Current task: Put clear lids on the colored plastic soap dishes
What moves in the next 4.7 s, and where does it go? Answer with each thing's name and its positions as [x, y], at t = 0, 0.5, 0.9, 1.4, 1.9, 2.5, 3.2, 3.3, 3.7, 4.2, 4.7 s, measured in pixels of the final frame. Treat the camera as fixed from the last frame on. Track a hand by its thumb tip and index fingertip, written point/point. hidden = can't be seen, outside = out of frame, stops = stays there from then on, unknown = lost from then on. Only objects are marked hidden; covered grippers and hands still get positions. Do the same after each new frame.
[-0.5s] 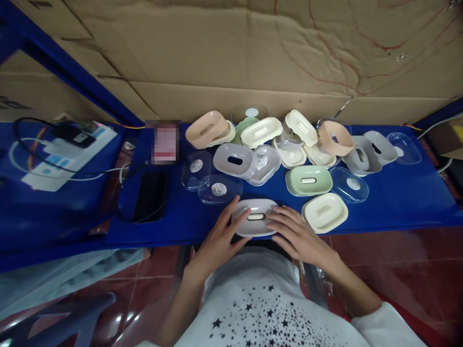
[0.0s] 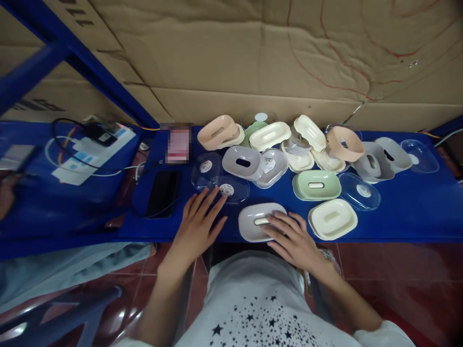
gray slotted soap dish: [262, 222] [265, 210] [259, 211] [260, 210] [256, 212] [255, 214] [397, 212] [429, 211] [409, 203] stops
clear lid with sticker: [229, 190] [219, 215] [218, 207] [259, 206] [256, 208] [255, 211] [401, 213] [439, 213] [412, 201] stops
cream soap dish base: [333, 219] [333, 219] [333, 219] [333, 219] [333, 219] [333, 219] [333, 219] [336, 220] [277, 222] [253, 214] [245, 204]
green slotted soap dish: [317, 184] [317, 184] [317, 184] [317, 184] [317, 184] [317, 184] [317, 184] [317, 184] [317, 184] [310, 184] [324, 174]
left hand: [225, 219]/[230, 197] [213, 233]/[214, 225] [206, 219]/[205, 212] [253, 225]/[254, 206] [249, 228]/[251, 211] [247, 230]/[244, 216] [303, 253]/[318, 231] [312, 260]/[331, 241] [272, 241]/[272, 232] [242, 232]/[242, 228] [236, 224]/[237, 220]
right hand: [270, 242]/[263, 228] [274, 231]/[269, 215] [268, 228]/[277, 202] [270, 226]/[270, 207] [269, 228]/[263, 216] [268, 231]/[258, 220] [377, 235]/[424, 229] [405, 226]/[453, 221] [369, 206]/[383, 190] [311, 195]/[308, 190] [322, 190]/[322, 184]

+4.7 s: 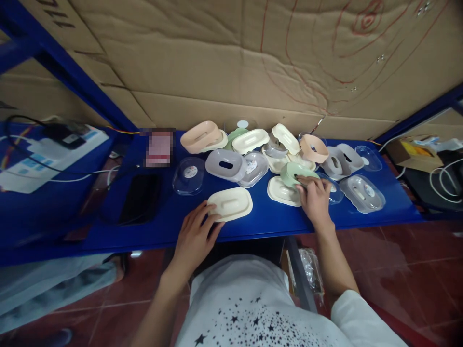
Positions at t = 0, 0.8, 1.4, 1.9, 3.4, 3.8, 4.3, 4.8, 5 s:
green slotted soap dish: [298, 174] [244, 214] [237, 222] [242, 221] [397, 204] [389, 194] stops
clear lid with sticker: [189, 175] [189, 175] [191, 175] [229, 222] [405, 205] [392, 193] stops
gray slotted soap dish: [226, 165] [226, 165] [226, 165] [226, 165] [222, 182] [196, 198] [207, 188] stops
gray slotted soap dish: [253, 170] [253, 170] [253, 170] [253, 170] [253, 170] [253, 170] [253, 170] [253, 176] [257, 185]
clear lid with sticker: [252, 167] [252, 167] [252, 167] [252, 167] [252, 167] [252, 167] [249, 168] [259, 161] [266, 157]
left hand: [221, 224]/[222, 221] [232, 234]/[236, 220] [206, 190]/[192, 171] [219, 239]/[226, 221] [219, 194]/[223, 185] [205, 209]/[206, 200] [240, 200]/[243, 185] [254, 190]/[253, 179] [256, 198]/[257, 193]
right hand: [297, 187]/[297, 182] [247, 237]/[235, 231] [236, 238]/[230, 233] [252, 241]/[257, 216] [382, 207]/[409, 211] [382, 196]/[401, 196] [262, 179]/[250, 166] [267, 168]/[268, 158] [272, 162]/[272, 156]

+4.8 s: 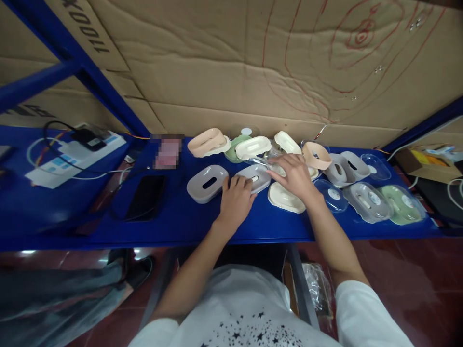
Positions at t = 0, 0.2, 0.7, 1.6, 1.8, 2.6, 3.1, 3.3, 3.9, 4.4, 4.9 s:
gray slotted soap dish: [254, 178] [258, 187] [241, 198] [238, 204] [231, 205] [231, 209] [237, 206] [238, 205] [237, 204] [232, 208] [226, 209]
clear lid with sticker: [260, 164] [267, 160] [248, 173] [248, 174] [248, 174] [248, 175] [247, 196] [239, 201] [236, 201] [232, 205] [227, 205]
cream soap dish base: [253, 147] [253, 147] [253, 147] [253, 147] [253, 147] [253, 147] [253, 147] [253, 147] [253, 147] [253, 147] [244, 157]
left hand: [254, 193]/[255, 181] [256, 200]/[258, 195] [240, 212]/[243, 204] [233, 223]/[240, 212] [218, 214]/[223, 199] [209, 203]/[208, 190] [230, 221]/[227, 198] [231, 221]/[231, 198] [236, 220]/[229, 200] [233, 224]/[224, 204] [224, 225]/[215, 205]
right hand: [267, 170]/[269, 160] [272, 164]/[272, 158] [262, 181]/[255, 177] [250, 220]/[237, 202] [245, 219]/[230, 204] [258, 185]/[249, 183] [255, 178]/[249, 175] [244, 197]/[238, 184] [241, 203]/[234, 186] [239, 200]/[230, 184] [255, 164]/[250, 161]

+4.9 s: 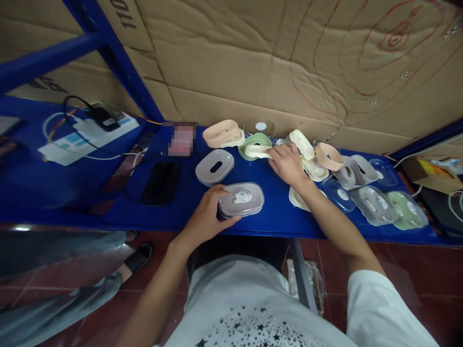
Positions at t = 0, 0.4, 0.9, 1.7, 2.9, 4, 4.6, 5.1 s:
gray slotted soap dish: [215, 167] [215, 167] [215, 167] [244, 160] [260, 190] [263, 195] stops
gray slotted soap dish: [241, 200] [240, 201] [209, 201] [195, 197] stops
clear lid with sticker: [242, 197] [242, 198] [210, 198] [196, 194] stops
cream soap dish base: [259, 151] [262, 171] [260, 179] [262, 185] [262, 203] [265, 208] hidden hidden
green slotted soap dish: [253, 144] [253, 144] [253, 144] [253, 144] [259, 147] [222, 162] stops
clear lid with sticker: [260, 127] [260, 127] [260, 127] [260, 127] [260, 127] [260, 127] [265, 187] [263, 192]
left hand: [236, 216]/[229, 195] [235, 215]/[233, 192] [206, 217]/[201, 192] [242, 169]/[240, 166] [251, 205]/[261, 193] [255, 209]/[258, 206] [253, 205]/[251, 179] [253, 208]/[254, 182]
right hand: [269, 159]/[264, 156] [269, 180]/[262, 176] [263, 195]/[260, 188] [272, 209]/[266, 191] [256, 158]/[254, 155] [273, 135]/[274, 124] [275, 194]/[270, 183] [274, 213]/[262, 203]

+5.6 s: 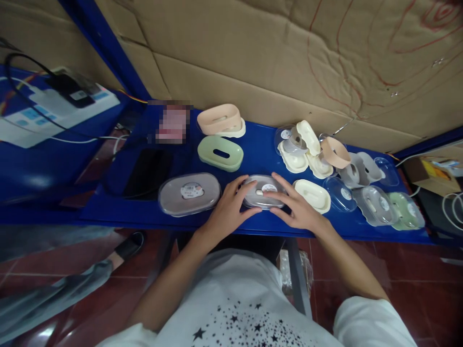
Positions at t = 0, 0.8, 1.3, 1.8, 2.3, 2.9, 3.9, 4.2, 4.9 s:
gray slotted soap dish: [262, 194] [262, 193] [263, 194] [264, 197] [263, 183] [293, 179] stops
green slotted soap dish: [221, 153] [221, 153] [221, 153] [221, 153] [221, 153] [227, 158] [276, 206] [266, 206] [260, 206]
clear lid with sticker: [264, 190] [265, 190] [266, 192] [267, 194] [264, 179] [295, 176] stops
cream soap dish base: [313, 196] [313, 196] [313, 196] [313, 196] [306, 206] [270, 204] [275, 221] hidden hidden
peach slotted soap dish: [219, 119] [219, 119] [223, 123] [257, 145] stops
cream soap dish base: [235, 130] [235, 130] [232, 138] [258, 160] [265, 157] stops
left hand: [257, 209]/[257, 182] [259, 210]/[257, 186] [258, 211]/[257, 189] [258, 213]/[254, 192] [256, 196]/[254, 176] [238, 176]/[240, 167] [265, 224]/[272, 207] [256, 223]/[267, 208] [251, 223]/[258, 199]
right hand: [272, 211]/[262, 194] [272, 192]/[260, 171] [233, 127]/[229, 125] [272, 159]/[267, 151] [304, 223]/[301, 207] [269, 221]/[273, 197] [278, 226]/[285, 201] [271, 226]/[268, 207] [211, 133]/[213, 131]

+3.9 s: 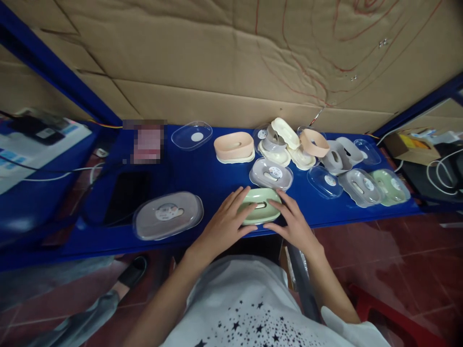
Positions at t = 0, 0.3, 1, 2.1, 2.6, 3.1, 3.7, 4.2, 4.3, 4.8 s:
green slotted soap dish: [259, 205] [250, 207] [243, 209] [244, 213] [244, 211] [241, 205] [213, 173] stops
peach slotted soap dish: [234, 146] [234, 146] [234, 146] [234, 146] [234, 146] [234, 146] [232, 145] [227, 141] [228, 134] [246, 210]
cream soap dish base: [238, 159] [238, 159] [238, 159] [238, 159] [238, 159] [238, 159] [234, 158] [225, 153] [222, 144] [245, 215]
clear lid with sticker: [192, 135] [192, 135] [184, 138] [246, 209] [246, 207] [241, 201] [210, 167] stops
left hand: [254, 225]/[257, 207] [244, 225]/[252, 209] [239, 226]/[240, 202] [241, 231]/[235, 196] [238, 230]/[237, 198] [235, 224]/[237, 199] [238, 218]/[237, 195] [238, 218]/[238, 198] [238, 219]/[239, 199] [238, 240]/[248, 224]
right hand: [266, 224]/[267, 199] [259, 226]/[253, 208] [185, 145]/[187, 143] [260, 214]/[249, 199] [252, 226]/[245, 200] [243, 223]/[239, 194] [243, 156]/[236, 147] [235, 155]/[233, 146] [238, 151]/[236, 141] [257, 231]/[238, 221]

